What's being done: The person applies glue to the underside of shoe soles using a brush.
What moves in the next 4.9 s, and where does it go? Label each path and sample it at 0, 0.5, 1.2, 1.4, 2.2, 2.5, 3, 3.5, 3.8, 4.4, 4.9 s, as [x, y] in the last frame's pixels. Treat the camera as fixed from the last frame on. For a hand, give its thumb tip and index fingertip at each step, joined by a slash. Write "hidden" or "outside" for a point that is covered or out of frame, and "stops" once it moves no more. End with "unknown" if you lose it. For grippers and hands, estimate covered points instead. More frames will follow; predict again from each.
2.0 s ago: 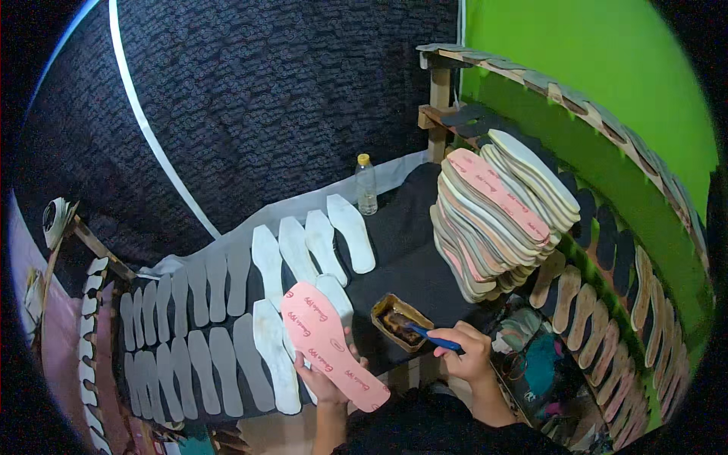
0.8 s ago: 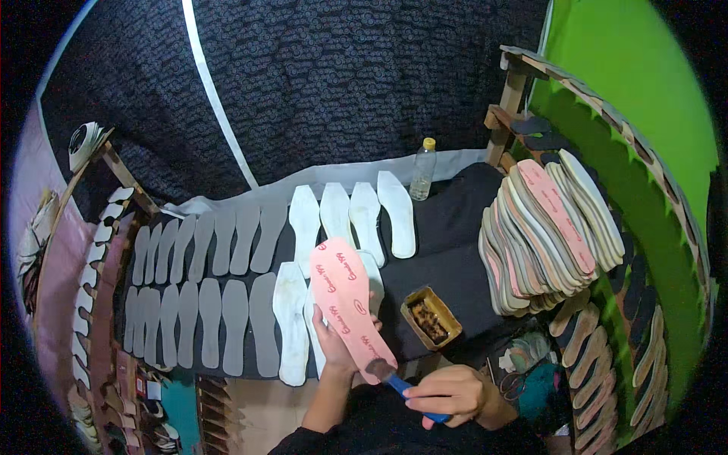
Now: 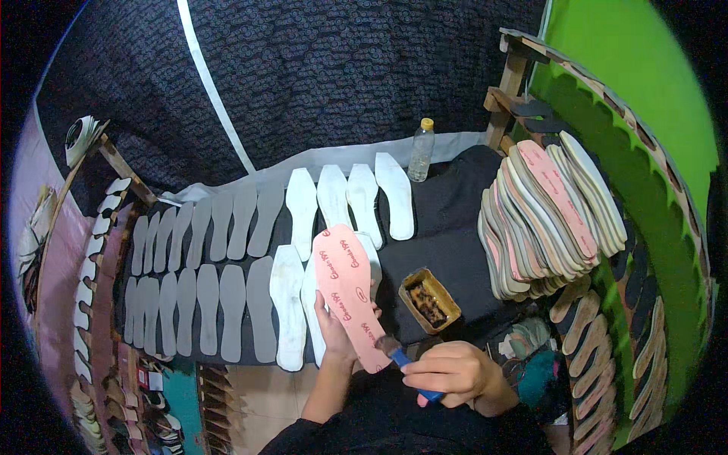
pink insole with red lettering: [350, 297] [370, 307] [384, 311] [384, 311] [372, 306] [347, 303] [343, 296] [329, 296] [331, 294] [345, 294] [386, 269]
blue-handled glue brush: [406, 364] [386, 306] [409, 320] [400, 333] [393, 313] [383, 349] [369, 342] [392, 379] [382, 348] [437, 307] [433, 320]
left hand: [319, 293]/[358, 278] [328, 297]/[367, 282] [343, 305]/[381, 291] [343, 303]/[383, 292] [337, 296]/[374, 283] [315, 293]/[354, 278] [310, 289]/[351, 273] [294, 290]/[331, 270] [296, 289]/[333, 268] [306, 287]/[343, 266] [349, 257]/[389, 239]
right hand: [419, 397]/[412, 379] [402, 353]/[393, 333] [421, 364]/[419, 345] [415, 371]/[409, 355] [405, 349]/[397, 333] [398, 384]/[390, 372] [382, 379]/[378, 364] [407, 402]/[399, 385] [395, 379]/[391, 363] [453, 331]/[442, 320] [437, 331]/[447, 295]

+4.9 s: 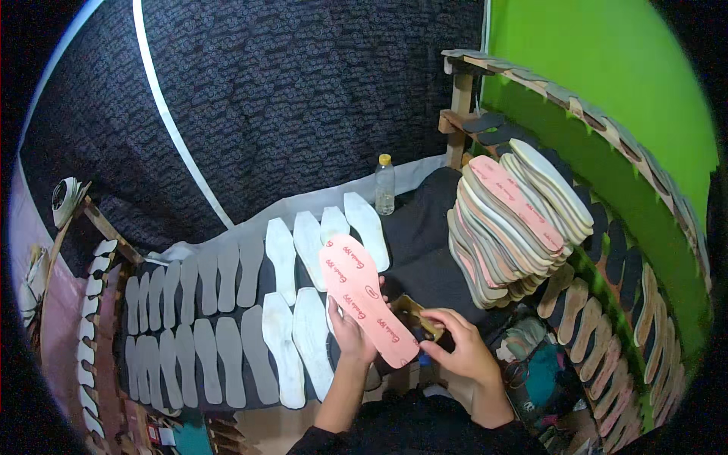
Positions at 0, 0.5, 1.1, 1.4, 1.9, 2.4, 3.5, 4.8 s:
pink insole with red lettering: [364, 301] [383, 273] [416, 231] [411, 233] [410, 223] stops
pink insole with red lettering: [518, 201] [518, 201] [518, 201] [518, 201] [518, 201] [518, 201] [510, 199] [321, 335]
left hand: [329, 296]/[363, 274] [352, 276]/[384, 251] [300, 306]/[304, 280] [287, 333]/[294, 312] [288, 340]/[300, 320] [292, 335]/[305, 317] [312, 345]/[329, 331] [285, 350]/[319, 315]
right hand: [421, 350]/[425, 315] [408, 334]/[426, 286] [417, 276]/[430, 256] [410, 267]/[427, 253] [407, 253]/[424, 241] [472, 274]/[471, 253] [528, 233]/[549, 215] [378, 375]/[374, 352]

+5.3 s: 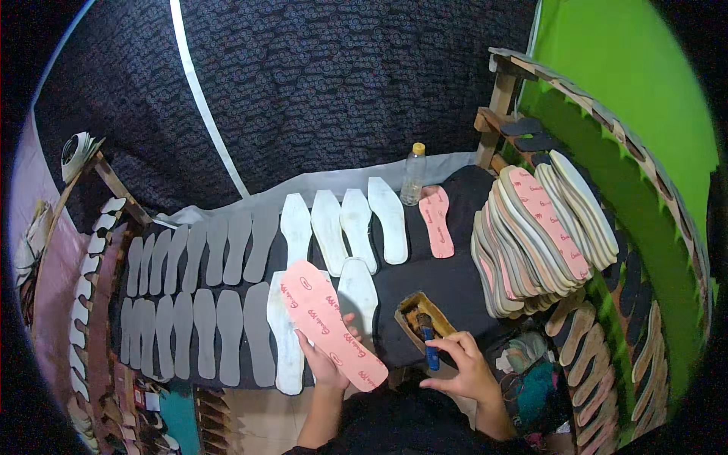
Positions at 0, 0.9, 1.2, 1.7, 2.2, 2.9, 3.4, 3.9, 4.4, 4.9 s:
pink insole with red lettering: [331, 326] [334, 327] [332, 329] [338, 324] [366, 331] [343, 326] [350, 328] [352, 334] [345, 333] [345, 327]
blue-handled glue brush: [429, 340] [435, 335] [447, 334] [449, 336] [450, 337] [384, 405] [368, 368] [342, 328] [346, 350] [386, 363]
left hand: [295, 331]/[333, 310] [300, 329]/[339, 311] [297, 332]/[336, 311] [303, 327]/[345, 307] [329, 330]/[373, 316] [309, 325]/[352, 310] [316, 325]/[355, 311] [310, 330]/[348, 314] [306, 335]/[341, 317] [314, 323]/[346, 306]
right hand: [425, 373]/[431, 347] [438, 348]/[433, 333] [456, 342]/[453, 330] [467, 347]/[467, 335] [458, 375]/[459, 349] [400, 436]/[391, 424] [380, 400]/[375, 385] [365, 373]/[358, 355] [373, 388]/[356, 378] [406, 395]/[393, 386]

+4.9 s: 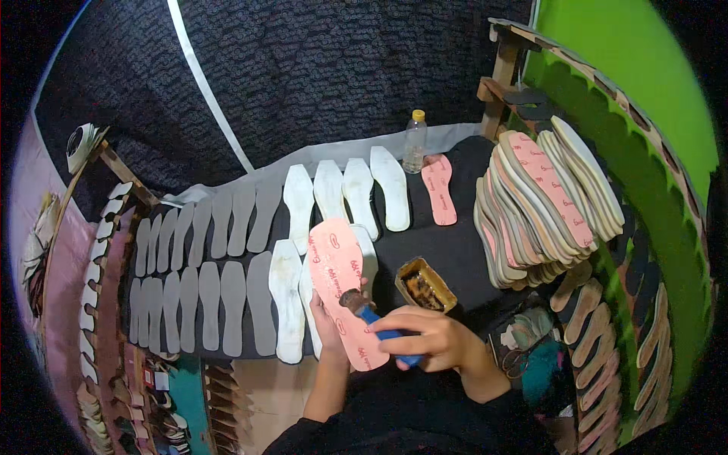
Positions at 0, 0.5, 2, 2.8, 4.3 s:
pink insole with red lettering: [346, 295] [340, 290] [321, 296] [361, 311] [351, 308]
blue-handled glue brush: [378, 325] [386, 346] [401, 376] [380, 329] [374, 333]
left hand: [312, 289]/[345, 271] [311, 285]/[340, 266] [292, 297]/[322, 275] [329, 310]/[360, 293] [319, 306]/[354, 292]
right hand: [400, 362]/[385, 350] [416, 381]/[400, 372] [415, 400]/[404, 380] [397, 359]/[381, 343] [390, 354]/[382, 338]

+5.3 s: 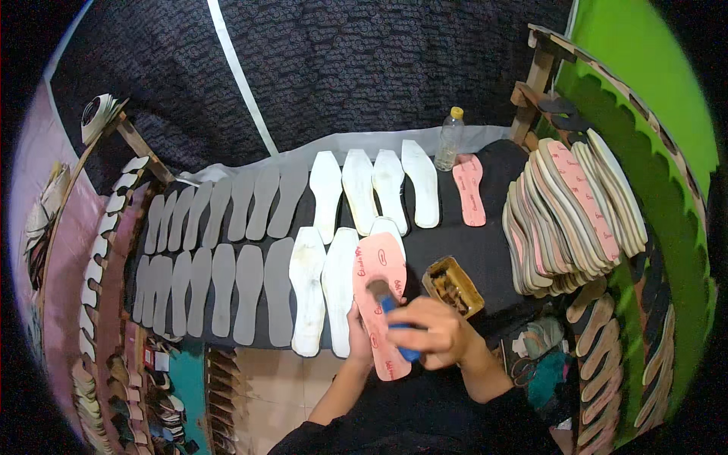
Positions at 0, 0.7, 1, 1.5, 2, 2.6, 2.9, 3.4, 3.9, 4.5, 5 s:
pink insole with red lettering: [382, 306] [384, 306] [387, 307] [392, 309] [377, 302] [375, 302] [372, 303] [362, 299] [357, 299] [349, 303] [361, 303]
blue-handled glue brush: [392, 314] [417, 344] [423, 348] [437, 286] [414, 379] [424, 369] [428, 378] [416, 384] [427, 379] [420, 362] [423, 372]
right hand: [406, 345]/[394, 331] [423, 362]/[417, 345] [428, 368]/[424, 348] [442, 311]/[441, 295] [419, 398]/[414, 385] [424, 392]/[423, 374] [429, 393]/[423, 377] [428, 402]/[417, 388] [436, 396]/[429, 382] [433, 386]/[427, 372] [430, 388]/[426, 371]

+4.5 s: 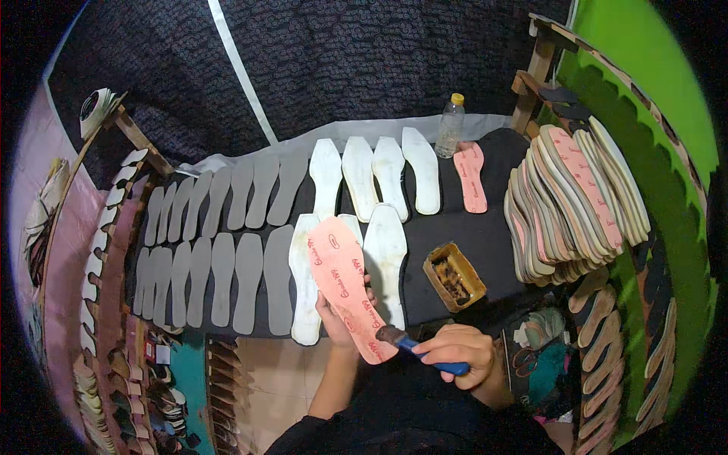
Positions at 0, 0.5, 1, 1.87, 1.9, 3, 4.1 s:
pink insole with red lettering: [348, 290] [359, 291] [372, 291] [384, 293] stops
blue-handled glue brush: [420, 349] [423, 360] [425, 339] [416, 335] [425, 338] [434, 289] [431, 285]
left hand: [321, 289]/[352, 270] [331, 287]/[366, 271] [339, 289]/[376, 274] [352, 289]/[398, 285] [352, 288]/[398, 284] [355, 293]/[395, 282] [356, 293]/[393, 280]
right hand: [433, 375]/[428, 360] [431, 377]/[426, 359] [437, 364]/[430, 346] [424, 356]/[419, 341] [436, 353]/[427, 336] [439, 332]/[436, 315] [442, 326]/[433, 313]

